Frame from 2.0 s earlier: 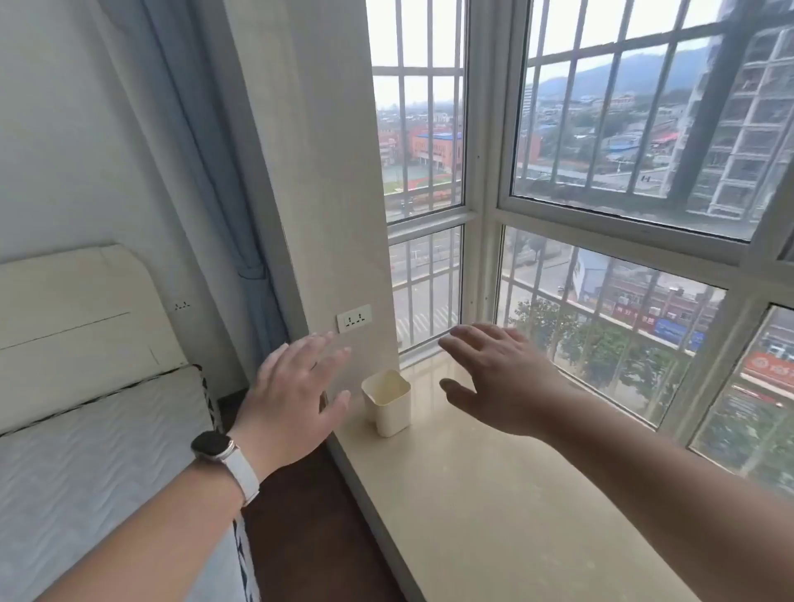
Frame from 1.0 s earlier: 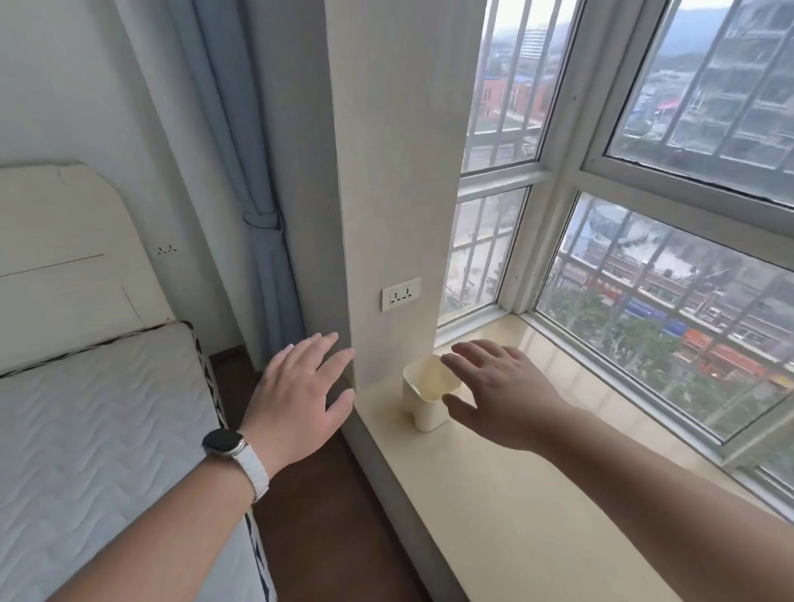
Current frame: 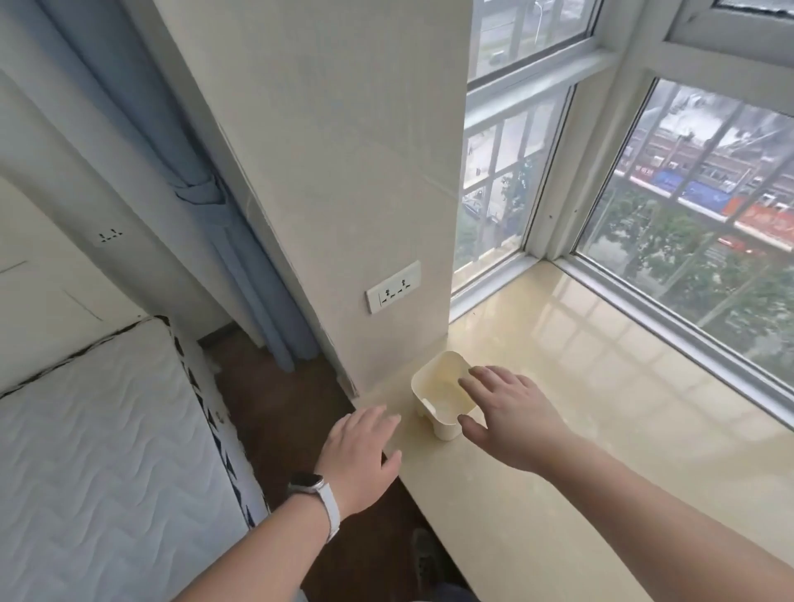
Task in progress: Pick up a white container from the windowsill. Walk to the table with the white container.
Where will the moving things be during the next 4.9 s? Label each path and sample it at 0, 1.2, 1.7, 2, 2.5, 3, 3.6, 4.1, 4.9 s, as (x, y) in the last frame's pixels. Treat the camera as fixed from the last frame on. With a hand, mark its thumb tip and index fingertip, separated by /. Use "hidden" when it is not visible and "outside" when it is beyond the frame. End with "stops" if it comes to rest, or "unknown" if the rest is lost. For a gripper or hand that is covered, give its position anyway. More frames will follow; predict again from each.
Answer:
white square plastic container: (444, 393) (451, 394) (456, 381) (467, 367) (515, 359) (593, 442) outside hidden hidden
left hand: (399, 445)/(397, 410) (439, 411)/(434, 406) (437, 399)/(436, 386) (442, 381)/(443, 373) (465, 365)/(476, 352) (513, 427)/(536, 419) outside unknown
right hand: (460, 415)/(463, 388) (467, 387)/(478, 368) (481, 382)/(481, 365) (496, 373)/(498, 351) (531, 390)/(559, 358) (596, 500)/(656, 478) outside unknown

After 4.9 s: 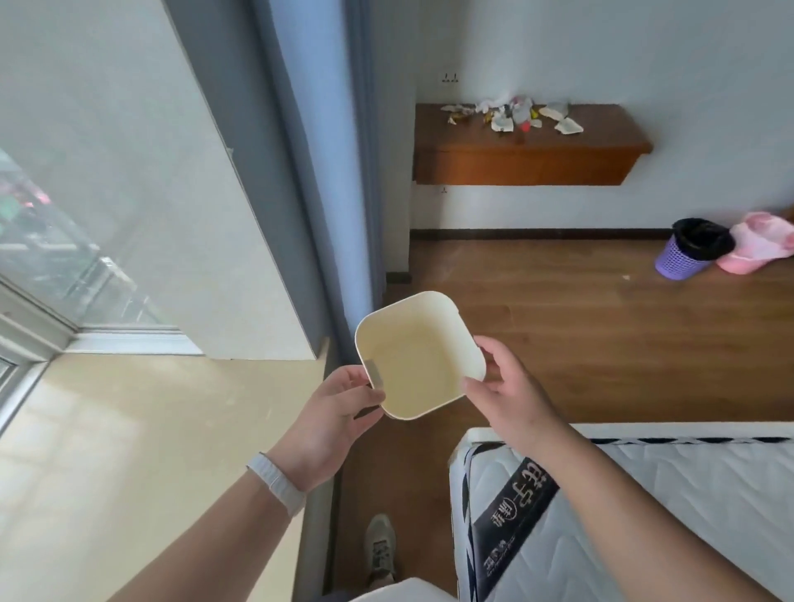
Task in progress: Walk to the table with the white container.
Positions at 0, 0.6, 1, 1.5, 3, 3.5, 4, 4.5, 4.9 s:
white square plastic container: (419, 355) (412, 222) (455, 183) (513, 151) (633, 79) (655, 68) (622, 51) (582, 52) (569, 55)
left hand: (383, 394)/(383, 381) (382, 241)/(383, 239) (433, 196)/(430, 197) (491, 158)/(492, 159) (611, 87)/(609, 91) (636, 77)/(633, 81) (605, 61)/(602, 66) (569, 63)/(567, 61) (568, 66)/(566, 67)
right hand: (461, 380)/(467, 339) (444, 246)/(452, 219) (482, 199)/(489, 177) (533, 166)/(542, 154) (649, 87)/(657, 77) (672, 78)/(682, 61) (641, 53)/(644, 45) (602, 55)/(597, 50) (586, 56)/(577, 50)

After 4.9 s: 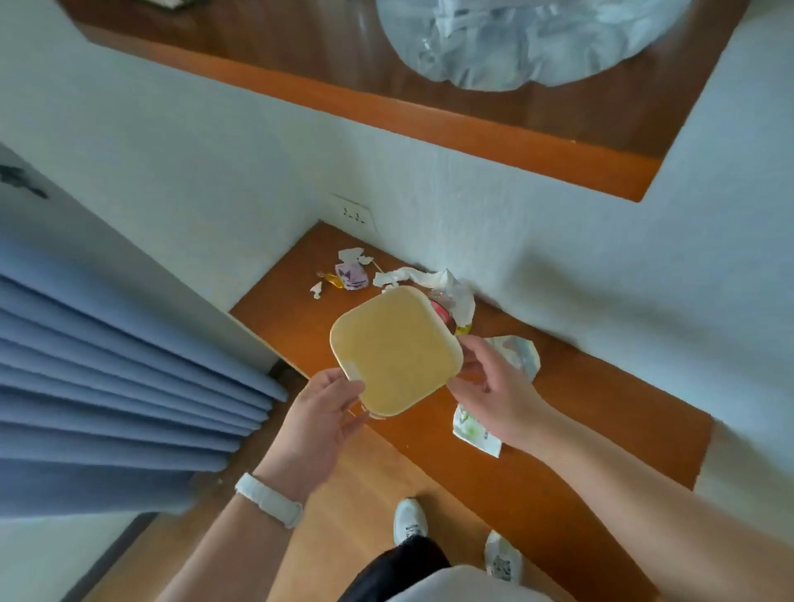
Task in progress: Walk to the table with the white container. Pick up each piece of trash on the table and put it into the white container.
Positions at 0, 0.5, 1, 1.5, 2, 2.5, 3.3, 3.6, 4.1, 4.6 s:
white square plastic container: (396, 351) (337, 409) (338, 441) (337, 444) (333, 466) (331, 468) (330, 422) (326, 408) (325, 403) (298, 417)
flattened paper cup with purple flower: (475, 431) (475, 431) (470, 428) (464, 441) (395, 423) (378, 455) (332, 443) (325, 430) (325, 423) (307, 438)
flattened paper cup with gray-blue pattern: (517, 355) (517, 355) (517, 355) (517, 355) (517, 355) (517, 355) (501, 361) (508, 341) (483, 339) (326, 383)
left hand: (360, 386)/(364, 379) (314, 447)/(314, 439) (312, 469)/(309, 464) (311, 473)/(307, 467) (306, 493)/(301, 488) (309, 497)/(304, 490) (303, 450)/(301, 447) (299, 436)/(296, 435) (299, 428)/(300, 425) (284, 440)/(281, 438)
right hand: (442, 375)/(442, 340) (427, 404)/(426, 379) (476, 436)/(485, 401) (477, 437)/(481, 427) (406, 403)/(405, 389) (365, 439)/(373, 410) (483, 371)/(504, 347) (490, 360)/(520, 337) (477, 347)/(488, 351) (318, 395)/(317, 383)

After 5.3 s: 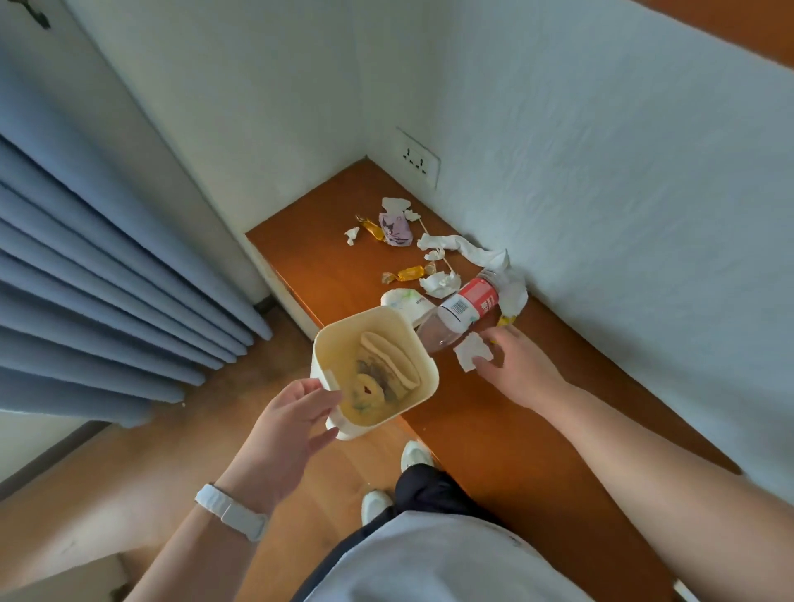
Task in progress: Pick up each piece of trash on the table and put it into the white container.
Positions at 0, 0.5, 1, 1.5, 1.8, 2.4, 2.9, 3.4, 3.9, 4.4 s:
white square plastic container: (373, 371) (386, 368) (382, 377) (377, 383) (376, 367) (389, 359) (409, 360) (395, 369) (375, 353) (346, 347)
flattened paper cup with purple flower: (365, 395) (380, 389) (370, 402) (373, 412) (367, 401) (386, 387) (403, 391) (388, 403) (370, 383) hidden
flattened paper cup with gray-blue pattern: (387, 364) (406, 359) (397, 371) (397, 376) (392, 363) (409, 350) (430, 358) (416, 369) (394, 343) (365, 334)
small square of white tissue: (471, 351) (468, 357) (453, 335) (364, 389) (358, 380) (373, 372) (389, 373) (377, 381) (356, 365) (331, 360)
bright yellow candy wrapper: (506, 320) (506, 320) (506, 320) (506, 320) (506, 320) (509, 322) (525, 337) (435, 333) (421, 370) (376, 369)
left hand: (340, 393)/(340, 390) (353, 390)/(354, 386) (351, 400)/(348, 397) (351, 406)/(350, 402) (343, 389)/(342, 387) (356, 383)/(356, 379) (373, 382)/(374, 378) (363, 393)/(360, 388) (343, 381)/(340, 377) (316, 374)/(316, 371)
right hand: (472, 357)/(477, 332) (471, 363)/(469, 355) (453, 340)/(452, 339) (408, 368)/(407, 350) (493, 327)/(493, 315) (503, 334)/(514, 316) (531, 347)/(533, 337) (449, 347)/(446, 327) (436, 321)/(435, 311) (451, 327)/(440, 299)

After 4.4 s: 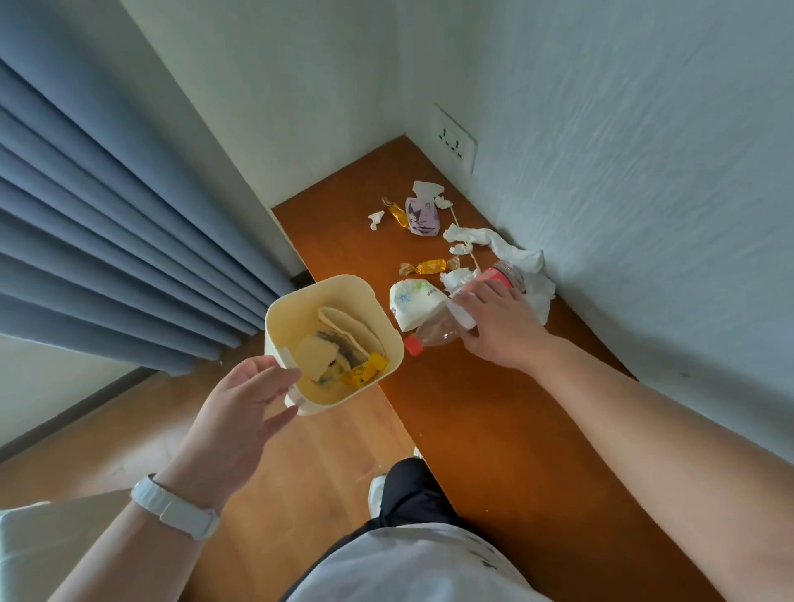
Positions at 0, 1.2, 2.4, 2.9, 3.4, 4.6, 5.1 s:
white square plastic container: (333, 344) (322, 347) (345, 326) (344, 304) (350, 304) (272, 274) (263, 243)
flattened paper cup with gray-blue pattern: (347, 335) hidden (357, 308) (359, 282) (359, 283) hidden (275, 228)
plastic bottle with red cap and label: (462, 310) (337, 348) (374, 356) (375, 323) (378, 323) (293, 290) (285, 261)
white tissue piece: (540, 295) (540, 295) (540, 295) (540, 295) (529, 307) (263, 254) (241, 229)
left hand: (295, 370)/(299, 366) (300, 382)/(305, 369) (323, 357)/(320, 346) (311, 327)/(317, 322) (316, 327)/(317, 323) (258, 285)/(262, 285) (236, 255)/(244, 255)
right hand: (462, 332)/(455, 300) (316, 389)/(359, 303) (381, 362)/(397, 319) (502, 319)/(519, 296) (536, 307)/(532, 304) (274, 232)/(284, 222) (362, 204)/(376, 209)

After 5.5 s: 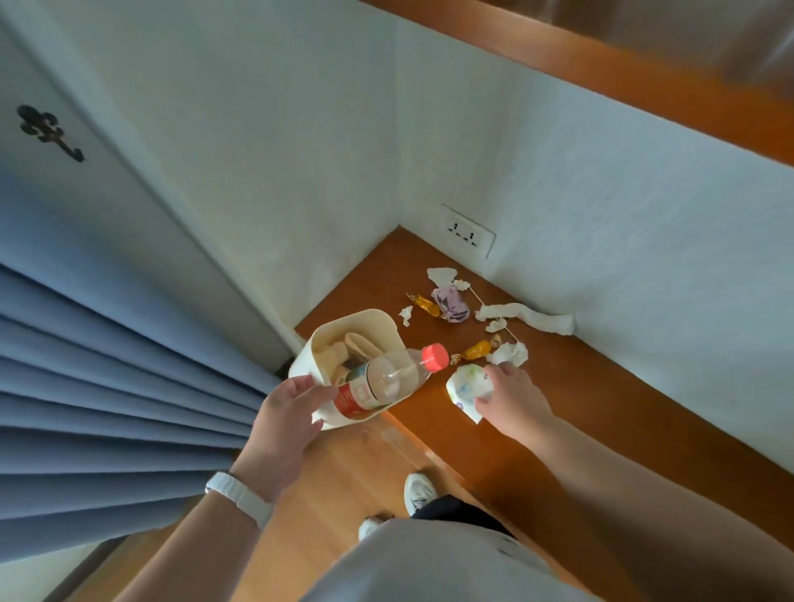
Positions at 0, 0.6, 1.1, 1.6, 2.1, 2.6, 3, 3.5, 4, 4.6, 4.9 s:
white square plastic container: (355, 369) (363, 362) (381, 349) (380, 352) (389, 344) (411, 343) (416, 345) (411, 354) (405, 369) (412, 358) (425, 354)
flattened paper cup with gray-blue pattern: (361, 348) (373, 342) (394, 329) (397, 326) (401, 323) (421, 325) (425, 325) (421, 333) (421, 335) (421, 339) (436, 335)
plastic bottle with red cap and label: (385, 381) (394, 376) (417, 364) (412, 376) (421, 356) (437, 358) (442, 357) (439, 366) (433, 384) (437, 371) (450, 368)
white tissue piece: (331, 359) (345, 353) (368, 336) hidden hidden hidden hidden hidden hidden hidden hidden
flattened paper cup with green and blue print: (468, 390) (467, 373) (440, 292) (389, 338) (369, 334) (388, 332) (391, 332) (388, 340) (388, 343) (389, 346) (402, 342)
small white tissue wad: hidden hidden hidden hidden hidden hidden (515, 362) (499, 282) (402, 325) hidden hidden
crumpled white tissue: (507, 355) (507, 355) (507, 355) (507, 355) (507, 355) (494, 375) (509, 380) (509, 380) (509, 380) (509, 380) (501, 380)
left hand: (333, 385)/(333, 382) (343, 380)/(339, 378) (371, 369)/(365, 364) (381, 367)/(374, 363) (372, 363)/(373, 361) (386, 360)/(388, 354) (392, 359)/(392, 353) (393, 373)/(394, 362) (398, 372)/(394, 370) (387, 372)/(389, 370) (399, 365)/(401, 360)
right hand: (477, 392)/(486, 366) (477, 367)/(478, 356) (455, 289)/(463, 273) (402, 332)/(411, 313) (494, 296)/(492, 298) (501, 377)/(499, 361) (512, 365)/(511, 358) (485, 293)/(486, 282) (397, 331)/(388, 312) (500, 315)/(494, 304) (502, 395)/(498, 370)

